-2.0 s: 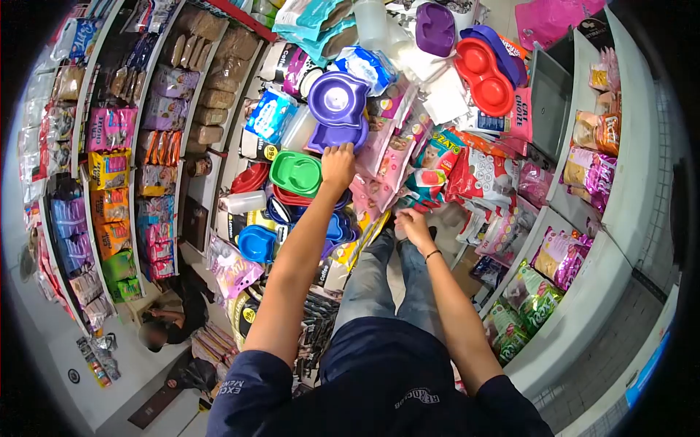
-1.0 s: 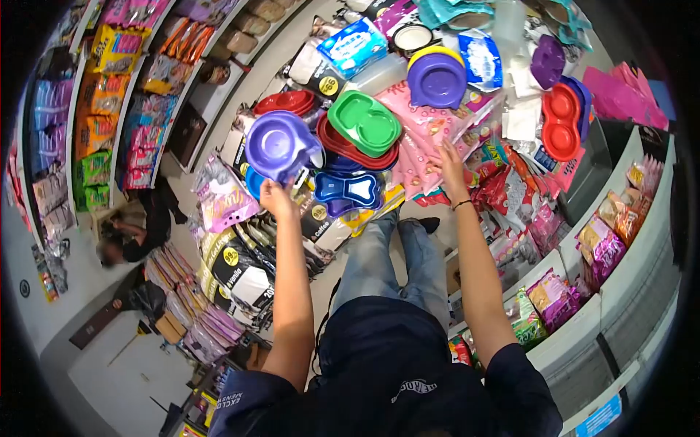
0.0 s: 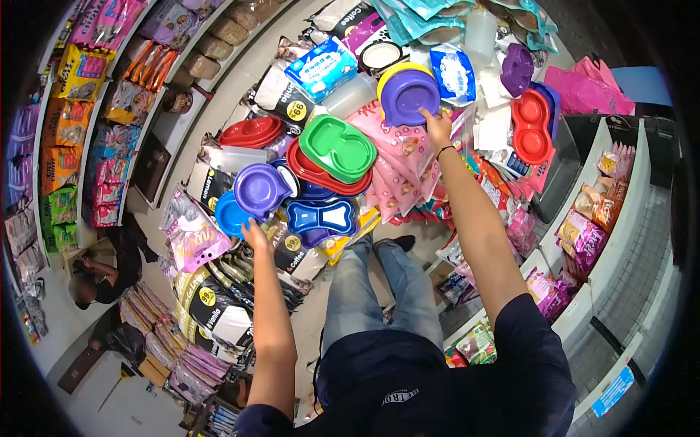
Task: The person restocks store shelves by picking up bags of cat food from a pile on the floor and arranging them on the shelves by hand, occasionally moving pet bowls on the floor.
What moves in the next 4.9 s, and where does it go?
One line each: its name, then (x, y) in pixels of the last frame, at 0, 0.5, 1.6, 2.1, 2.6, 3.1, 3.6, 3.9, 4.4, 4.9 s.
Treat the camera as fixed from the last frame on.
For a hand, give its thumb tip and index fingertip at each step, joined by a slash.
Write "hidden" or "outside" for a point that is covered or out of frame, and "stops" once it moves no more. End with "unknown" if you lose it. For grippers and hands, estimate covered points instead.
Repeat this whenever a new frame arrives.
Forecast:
stack of purple and yellow round pet bowls: (409, 96) (420, 120) (316, 218) stops
pink Nico cat food bag: (398, 138) (398, 138) (398, 138) (398, 138) (392, 126) (398, 139) (407, 165) (406, 186) (511, 291) (546, 340)
left hand: (249, 217)/(245, 220) (304, 207)/(290, 200) (285, 235)/(292, 232) (287, 232)/(296, 233) (386, 211)/(385, 201) (399, 161)/(388, 156) (439, 169)/(411, 158) (440, 216)/(432, 197) (537, 368)/(563, 335) (580, 423)/(603, 395)
right hand: (419, 107)/(428, 108) (435, 130)/(435, 123) (328, 220)/(341, 215) (335, 222)/(355, 208) (419, 152)/(429, 155) (438, 162)/(446, 170) (441, 206)/(443, 210) (483, 259)/(476, 257) (574, 399)/(579, 383) unknown

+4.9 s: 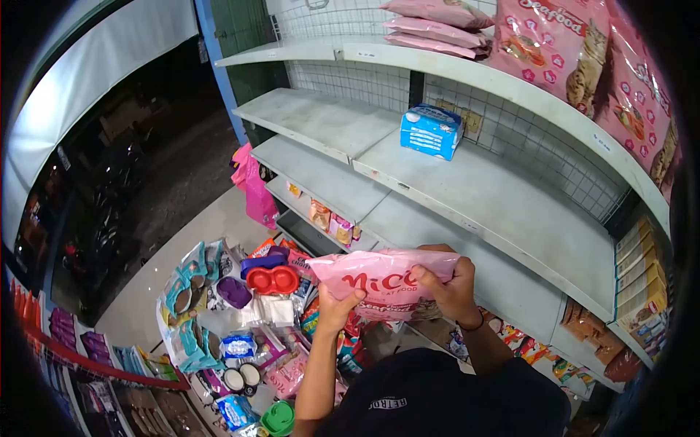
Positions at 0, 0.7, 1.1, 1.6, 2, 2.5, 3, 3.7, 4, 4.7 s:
pink Nico cat food bag: (383, 284) (370, 288) (384, 285) (402, 274) (402, 278) (404, 294) (390, 268) (459, 39) outside outside
left hand: (365, 290)/(349, 263) (360, 297)/(345, 293) (385, 302)/(369, 296) (398, 298)/(396, 289) (396, 303)/(396, 297) (398, 317)/(402, 306) (417, 333)/(386, 291) (459, 132)/(413, 49) (439, 28)/outside (425, 61)/(407, 12)
right hand: (414, 274)/(414, 257) (388, 293)/(388, 279) (392, 286)/(394, 276) (409, 274)/(413, 268) (409, 279)/(412, 269) (411, 312)/(417, 288) (411, 299)/(426, 273) (489, 128)/(522, 48) outside (430, 38)/(452, 8)

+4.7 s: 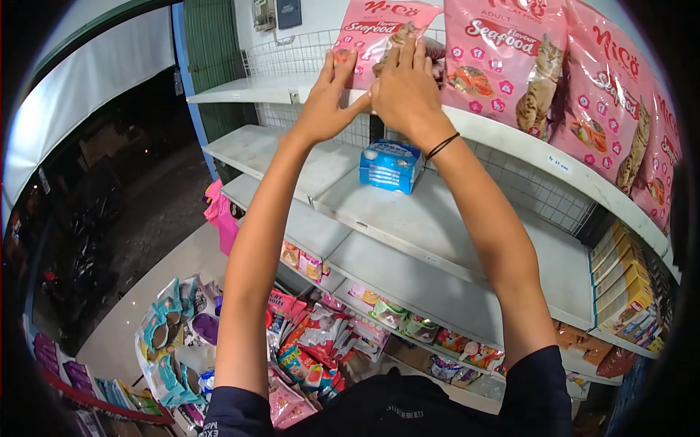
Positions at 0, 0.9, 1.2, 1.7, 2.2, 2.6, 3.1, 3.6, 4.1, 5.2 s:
pink Nico cat food bag: (383, 38) (385, 26) (390, 17) (399, 20) (404, 12) stops
pink Nico cat food bag: (504, 57) (504, 57) (504, 57) (504, 57) (504, 57) (500, 47) (486, 38) outside outside (350, 8)
pink Nico cat food bag: hidden hidden hidden hidden hidden hidden (557, 110) (557, 110) (502, 50) (492, 30)
left hand: (372, 102)/(356, 54) (358, 22)/(349, 15) (375, 3)/(362, 2) (401, 11)/(405, 6) (429, 2)/outside (490, 82)/(459, 48) (475, 57)/(448, 32) outside outside (295, 16)/(300, 18)
right hand: (377, 79)/(400, 45) (365, 40)/(382, 13) (377, 78)/(388, 53) (385, 92)/(389, 80) (496, 114)/(505, 94) (522, 104)/(532, 86) (594, 115)/(604, 91) (576, 105)/(581, 82) (493, 95)/(514, 47) (501, 12)/outside

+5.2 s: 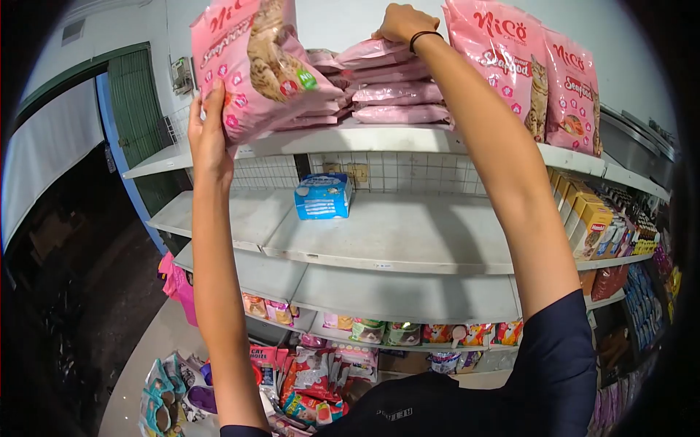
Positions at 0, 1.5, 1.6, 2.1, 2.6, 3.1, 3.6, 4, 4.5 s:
pink Nico cat food bag: (258, 63) (312, 70) (328, 67) (391, 66) (396, 66) hidden hidden hidden hidden
pink Nico cat food bag: (381, 51) (395, 44) (414, 44) hidden hidden hidden hidden hidden hidden
left hand: (215, 83)/(219, 82) (274, 104)/(266, 101) (295, 94)/(281, 92) (386, 78)/(364, 74) (381, 92)/(344, 82) (307, 270)/(283, 260) outside outside outside
right hand: (386, 33)/(390, 15) (417, 61)/(423, 56) (429, 70)/(427, 55) (413, 88)/(417, 61) (392, 103)/(395, 76) (285, 264)/(279, 254) (330, 425)/(330, 422) outside/(313, 433) (326, 431)/(325, 425)

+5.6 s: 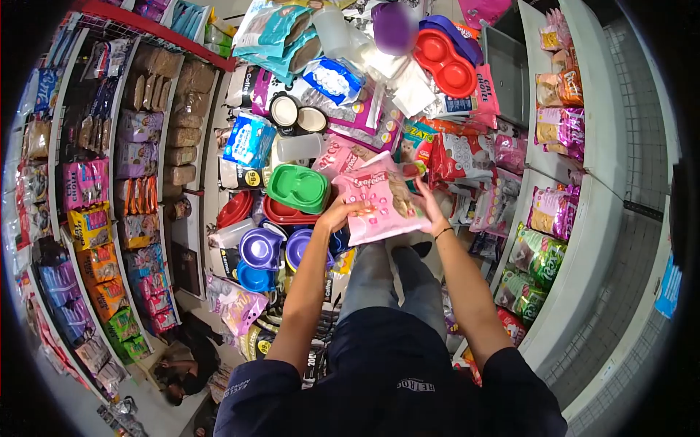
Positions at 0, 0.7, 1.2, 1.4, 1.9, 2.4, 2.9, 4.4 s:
pink Nico cat food bag: (381, 200) (441, 245) (566, 344) outside hidden hidden hidden hidden
left hand: (367, 204)/(370, 197) (420, 238)/(413, 202) (510, 287)/(521, 239) (573, 367)/(611, 315) unknown
right hand: (417, 178)/(395, 184) (460, 270)/(462, 238) (582, 350)/(591, 335) (584, 426)/(594, 418) unknown

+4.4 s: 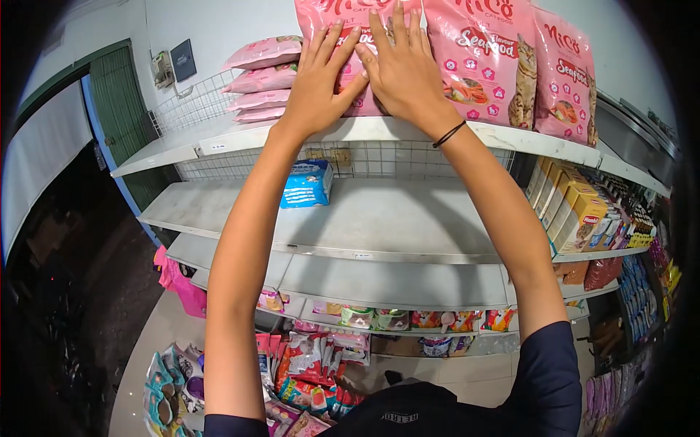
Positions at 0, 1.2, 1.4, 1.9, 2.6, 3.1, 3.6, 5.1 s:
pink Nico cat food bag: (308, 426) (308, 426) (308, 426) (294, 434) (298, 433) (305, 435) stops
left hand: (365, 76)/(361, 31) (353, 417)/(348, 418) (346, 430)/(348, 431) (301, 430)/outside outside outside outside outside
right hand: (364, 44)/(381, 2) (343, 396)/(342, 392) (342, 409)/(342, 405) (316, 417)/(321, 415) (302, 424)/(304, 421) (315, 425)/(318, 420) stops

